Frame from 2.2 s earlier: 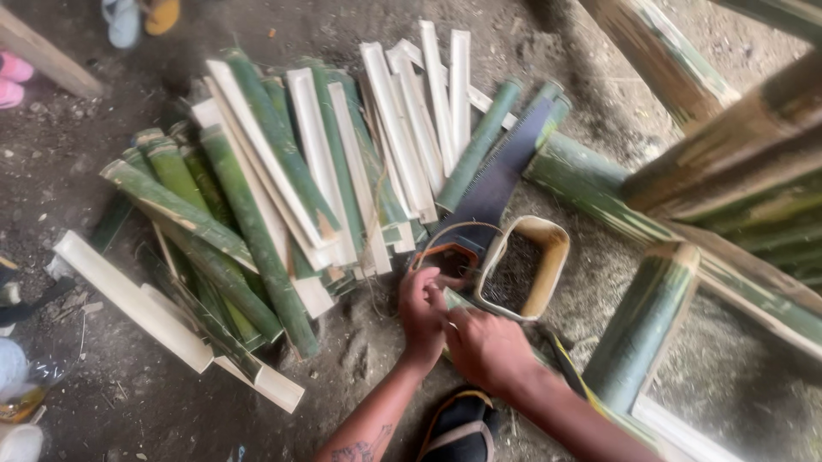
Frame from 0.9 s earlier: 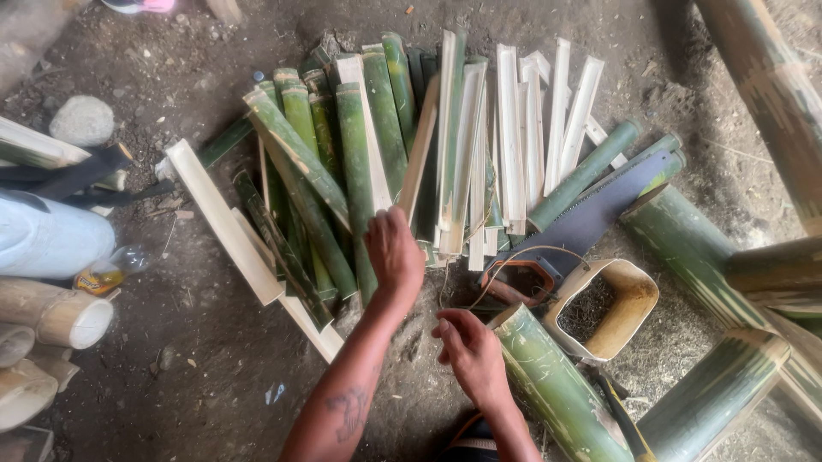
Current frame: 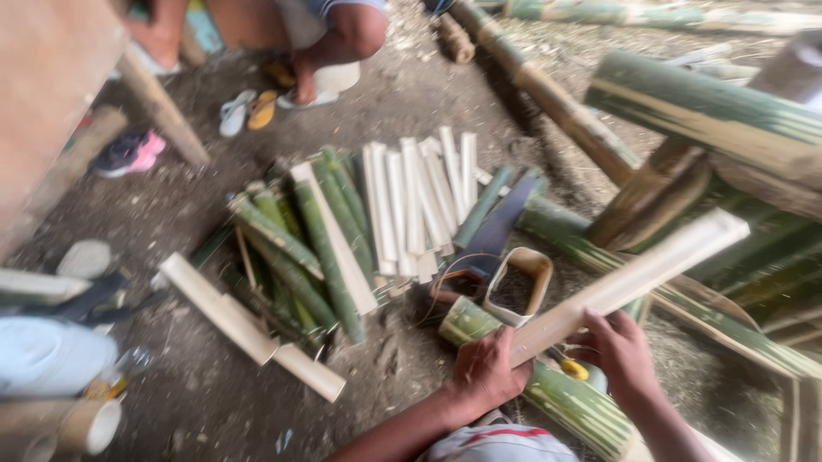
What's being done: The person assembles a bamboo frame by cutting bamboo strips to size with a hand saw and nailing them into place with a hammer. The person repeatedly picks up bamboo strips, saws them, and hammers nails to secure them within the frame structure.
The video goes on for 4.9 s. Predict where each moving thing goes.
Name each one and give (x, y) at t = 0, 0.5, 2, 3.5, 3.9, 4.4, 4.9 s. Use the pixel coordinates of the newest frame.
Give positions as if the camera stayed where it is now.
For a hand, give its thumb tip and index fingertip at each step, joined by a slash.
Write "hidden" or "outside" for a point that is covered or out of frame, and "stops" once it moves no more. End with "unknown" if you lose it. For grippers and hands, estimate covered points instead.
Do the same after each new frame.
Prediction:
split bamboo strip with pale inner face: (619, 287) (753, 419) (703, 438) outside outside outside outside
left hand: (530, 359)/(513, 339) (628, 381)/(625, 356) outside outside outside outside outside
right hand: (593, 313)/(585, 310) outside outside outside outside outside outside

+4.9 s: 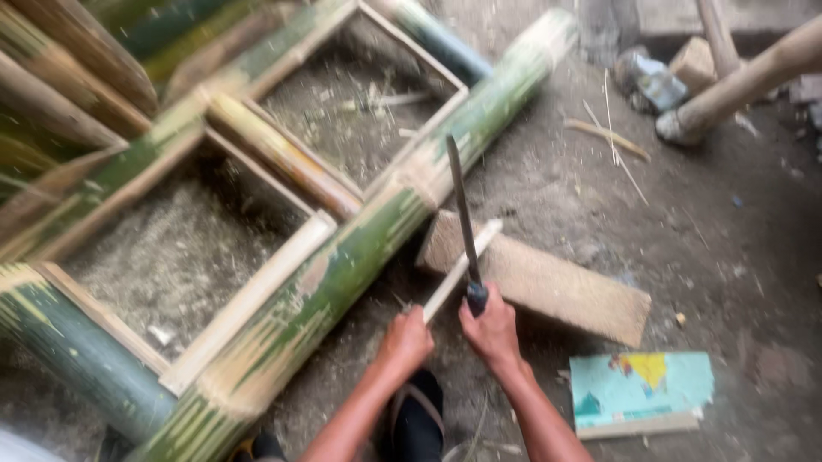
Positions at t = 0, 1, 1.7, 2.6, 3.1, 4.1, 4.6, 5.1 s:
split bamboo strip with pale inner face: (453, 280) (440, 309) (169, 274) (239, 282) (236, 283) (209, 282) stops
claw hammer with yellow and black handle: outside outside outside outside outside (115, 435) (129, 397) (13, 381)
left hand: (427, 328)/(422, 320) (443, 332)/(437, 338) (198, 252)/(201, 263) (202, 351)/(185, 330) (192, 357)/(175, 337) (80, 436)/(57, 439) (30, 444)/(45, 444) outside/(4, 426)
right hand: (463, 304)/(475, 293) (467, 312)/(478, 306) (291, 349)/(295, 277) (295, 227)/(279, 219) (278, 236)/(275, 227) outside/(141, 453) (142, 385)/(159, 385) (49, 382)/(68, 358)

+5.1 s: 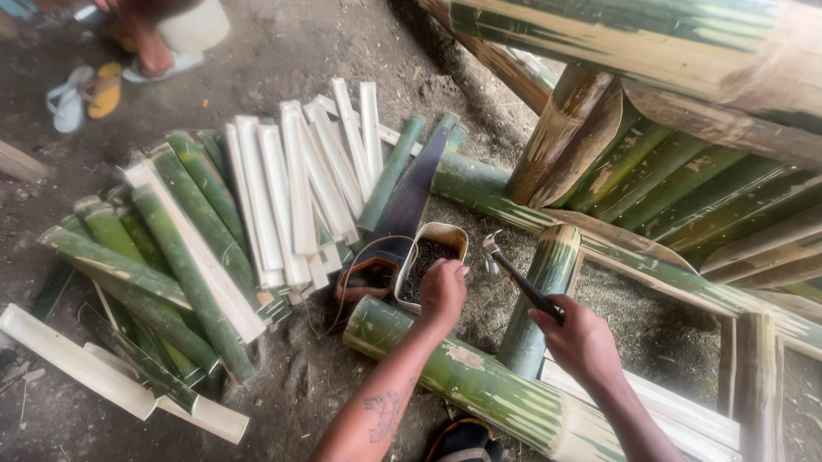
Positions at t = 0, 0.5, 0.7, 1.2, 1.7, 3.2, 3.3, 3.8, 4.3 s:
claw hammer with yellow and black handle: (527, 287) (639, 437) outside outside outside (666, 432) (615, 394) (522, 361) (575, 409)
left hand: (464, 267)/(464, 271) (592, 304)/(594, 304) (636, 370)/(641, 373) (692, 430)/(686, 430) (690, 428)/(689, 430) (535, 336)/(552, 331) (486, 297)/(498, 291) (427, 281)/(424, 285) (531, 326)/(533, 325)
right hand: (540, 313)/(543, 308) outside outside outside outside (641, 460)/outside (601, 422)/(590, 439) (523, 395)/(518, 415) (571, 444)/outside

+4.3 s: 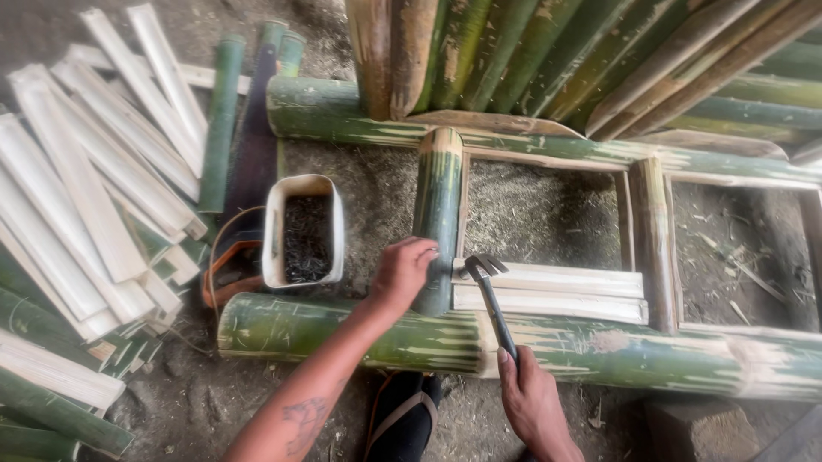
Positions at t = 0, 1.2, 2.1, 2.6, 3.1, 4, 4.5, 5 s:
split bamboo strip with green back and pale inner face: (45, 413) (45, 413) (45, 413) (45, 413) (45, 413) (45, 413) (45, 413) outside
claw hammer with yellow and black handle: (498, 321) (507, 321) (527, 347) (496, 329) (512, 335) (491, 321) (497, 329) (503, 337)
left hand: (439, 249)/(441, 247) (459, 269)/(458, 277) (492, 269)/(491, 267) (492, 267)/(491, 266) (494, 266)/(492, 266) (338, 306)/(347, 299) (126, 371)/(53, 392) (52, 434)/(92, 424)
right hand: (504, 351)/(509, 365) (508, 358)/(502, 371) (524, 378)/(514, 381) (508, 360)/(507, 375) (514, 365)/(513, 376) (401, 404)/(398, 384) (175, 418)/(184, 415) (181, 400)/(197, 387)

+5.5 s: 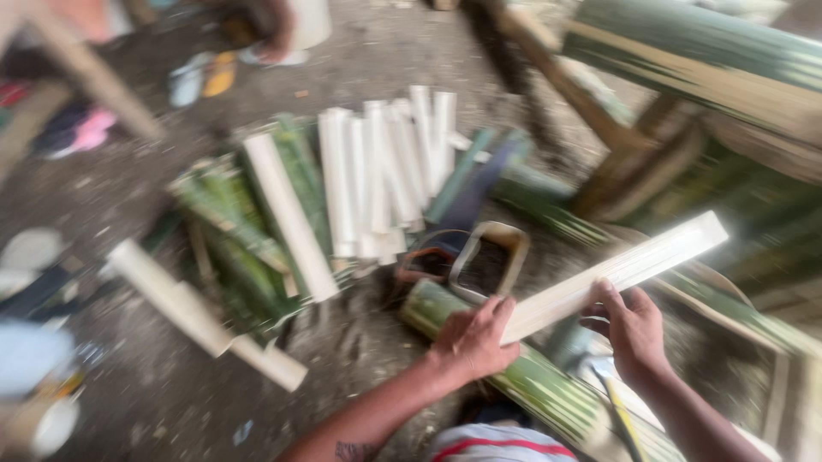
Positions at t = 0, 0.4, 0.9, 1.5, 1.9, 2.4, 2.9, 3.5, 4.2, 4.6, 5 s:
split bamboo strip with green back and pale inner face: (606, 280) (755, 403) (717, 417) (719, 411) (693, 404) (749, 437) outside outside outside outside outside
left hand: (506, 345)/(504, 306) (658, 377)/(668, 345) (635, 383)/(632, 369) (759, 446)/(748, 412) (731, 452)/(706, 409) outside/(757, 439) outside outside outside outside outside
right hand: (606, 282)/(596, 286) outside outside outside outside outside outside outside outside outside outside

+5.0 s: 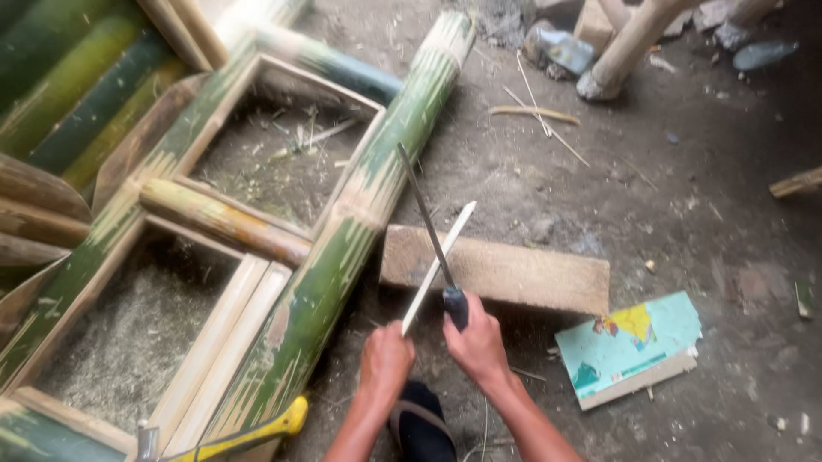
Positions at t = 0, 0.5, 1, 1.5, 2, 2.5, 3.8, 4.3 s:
split bamboo strip with green back and pale inner face: (434, 273) (433, 280) (435, 275) (413, 319) (413, 320) (374, 366) (196, 336) (168, 343)
machete with dark wrapped handle: (433, 237) (430, 248) (425, 244) (421, 254) (423, 252) (419, 253) (413, 255) (413, 255)
left hand: (405, 337)/(403, 334) (399, 339)/(401, 339) (406, 336)/(408, 329) (418, 336)/(407, 330) (424, 342)/(415, 353) (398, 311)/(404, 335) (212, 306)/(211, 292) (125, 318)/(121, 309)
right hand: (449, 314)/(458, 292) (447, 315)/(453, 303) (442, 311)/(447, 290) (442, 314)/(445, 291) (442, 323)/(451, 308) (434, 325)/(442, 319) (281, 423)/(273, 380) (275, 419)/(295, 405)

